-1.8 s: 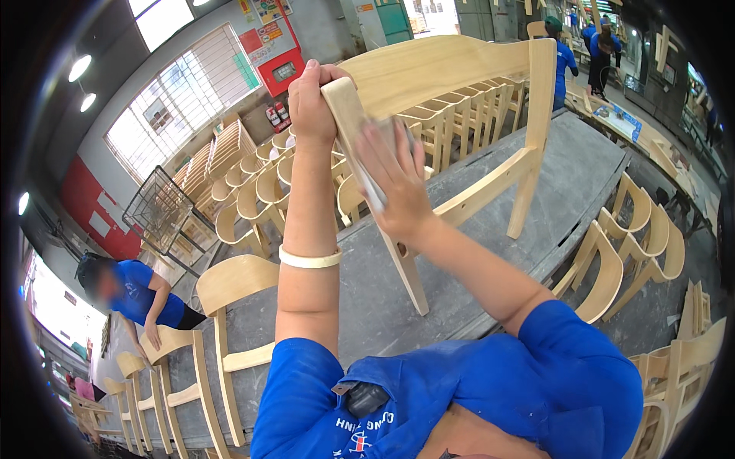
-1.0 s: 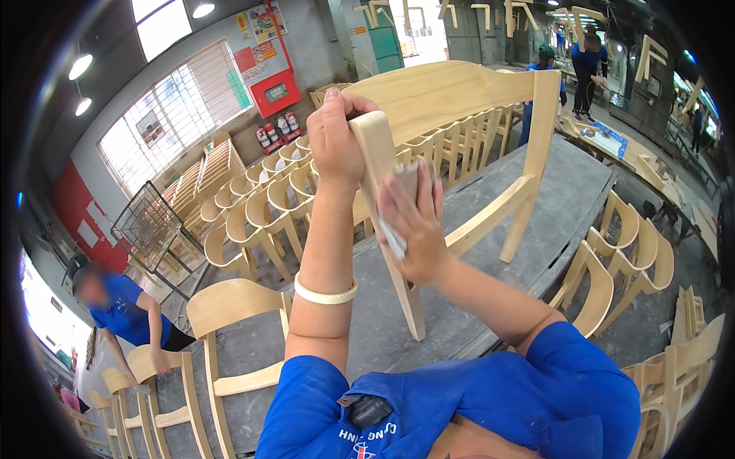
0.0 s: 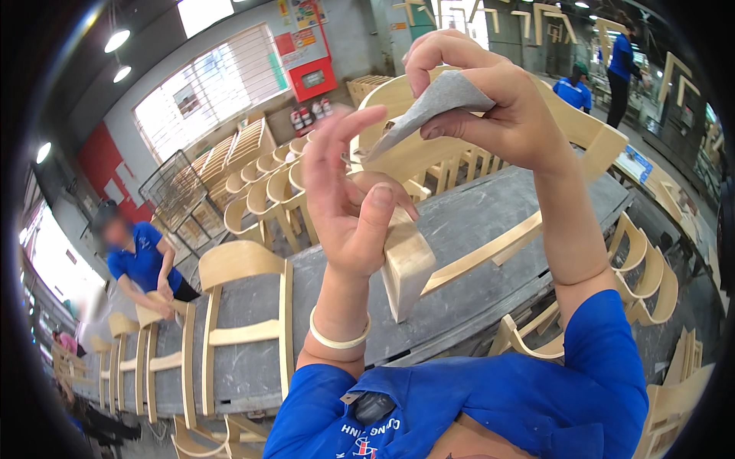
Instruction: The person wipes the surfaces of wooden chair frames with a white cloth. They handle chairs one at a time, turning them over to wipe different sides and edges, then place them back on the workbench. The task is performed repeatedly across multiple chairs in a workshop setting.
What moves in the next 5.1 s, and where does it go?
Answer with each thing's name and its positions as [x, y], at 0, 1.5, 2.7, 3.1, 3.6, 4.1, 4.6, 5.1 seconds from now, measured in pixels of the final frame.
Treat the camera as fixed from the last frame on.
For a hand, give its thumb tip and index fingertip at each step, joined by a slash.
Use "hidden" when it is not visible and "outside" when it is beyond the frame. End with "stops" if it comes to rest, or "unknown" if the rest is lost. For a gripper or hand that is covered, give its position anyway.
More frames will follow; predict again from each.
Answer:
light wooden chair back frame: [471, 143] [463, 132] [449, 125] [449, 115] [438, 116] [435, 110] [451, 100] [450, 104]
grey-white sanding cloth: [436, 106] [402, 61] [380, 65] [379, 62] [378, 61] [378, 62] [383, 65] [396, 60]
left hand: [381, 180]/[333, 119] [373, 75]/[378, 82] [346, 77]/[354, 81] [344, 78]/[354, 83] [349, 75]/[357, 83] [347, 77]/[355, 82] [349, 79]/[359, 83] [364, 76]/[370, 77]
right hand: [427, 136]/[429, 111] [380, 279]/[371, 275] [368, 270]/[365, 265] [364, 270]/[363, 262] [374, 259]/[370, 255] [360, 259]/[363, 255] [383, 146]/[395, 148] [392, 124]/[405, 128]

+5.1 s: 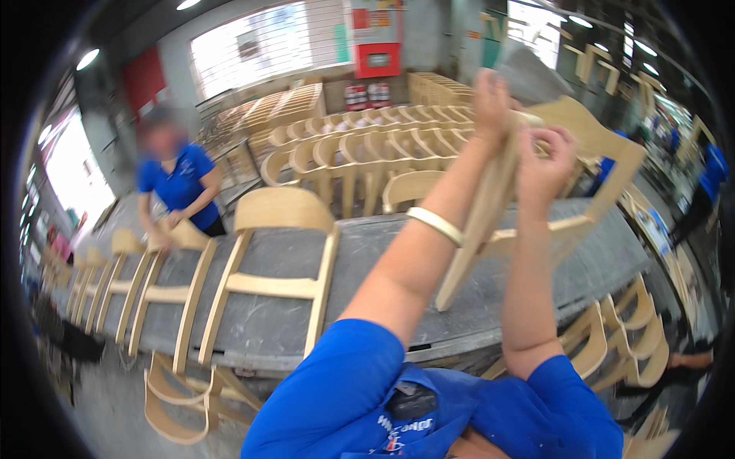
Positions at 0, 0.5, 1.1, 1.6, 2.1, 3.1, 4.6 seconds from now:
light wooden chair back frame: [563, 132] [567, 135] [521, 101] [474, 103] [466, 107] [465, 141] [462, 145]
grey-white sanding cloth: [531, 76] [531, 74] [472, 71] [287, 97] [335, 200] [391, 256] [541, 250]
left hand: [499, 77]/[502, 80] [504, 79]/[505, 84] [443, 85]/[448, 90] [258, 130]/[261, 122] [301, 197]/[306, 201] [374, 242]/[372, 236] [533, 239]/[525, 230]
right hand: [522, 130]/[531, 137] [535, 129]/[543, 130] [449, 188]/[459, 161] [483, 226]/[481, 195] [498, 253]/[499, 207] [516, 289]/[517, 235] [511, 250]/[505, 226]

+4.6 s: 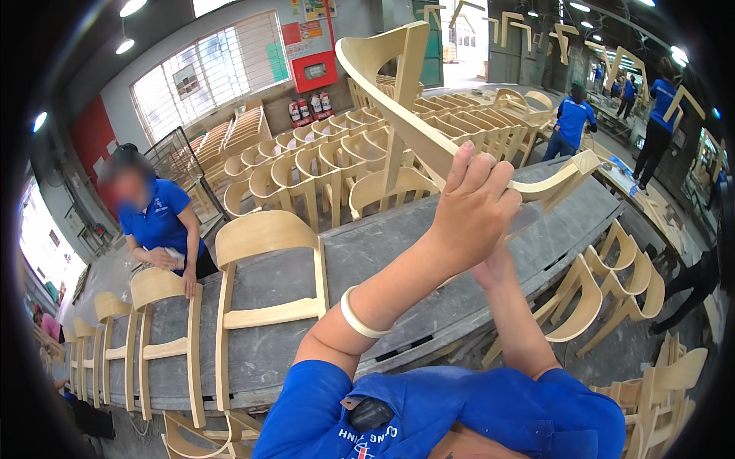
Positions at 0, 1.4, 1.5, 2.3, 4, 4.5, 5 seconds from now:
light wooden chair back frame: [425, 138] [453, 139] [454, 140] [474, 112] [481, 235] [592, 294] [573, 384]
grey-white sanding cloth: [523, 218] [563, 208] [563, 207] [562, 165] hidden [652, 320] [587, 400]
left hand: [512, 211]/[504, 204] [391, 107]/[305, 39] [389, 115]/[302, 41] [352, 125]/[315, 92] [395, 249]/[391, 232] [482, 258]/[513, 273] [496, 301]/[506, 336]
right hand: [492, 225]/[479, 204] [574, 203]/[567, 186] [575, 202]/[568, 185] [565, 168]/[560, 153] [631, 125]/[607, 101] [660, 320]/[657, 303] [597, 395]/[592, 379]

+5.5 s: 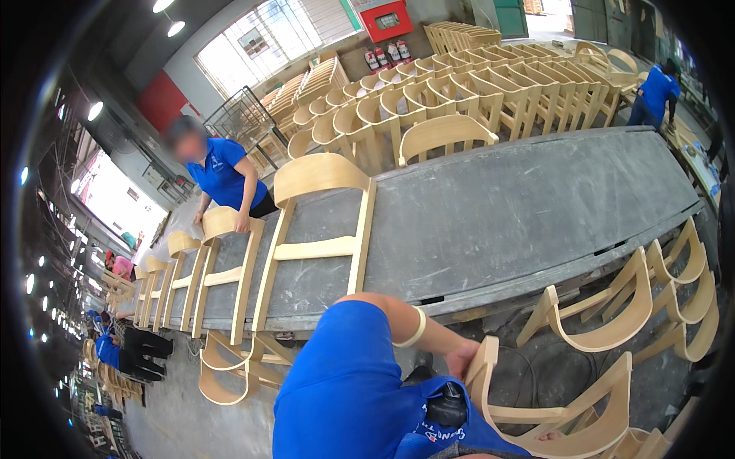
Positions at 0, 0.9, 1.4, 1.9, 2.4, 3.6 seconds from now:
light wooden chair back frame: [557, 430] [595, 411] [610, 383] [623, 368] [616, 365] [616, 365]
grey-white sanding cloth: hidden hidden hidden hidden [586, 442] [411, 352]
left hand: [496, 360]/[491, 383] [519, 367]/[518, 372] [546, 349]/[548, 355] [550, 341]/[555, 348] [497, 359]/[489, 362] [107, 400]/[100, 402]
right hand: [562, 414]/[559, 401] [583, 432]/[585, 420] [610, 388]/[608, 379] [620, 377]/[618, 371] [594, 439]/[597, 427] [410, 348]/[411, 349]

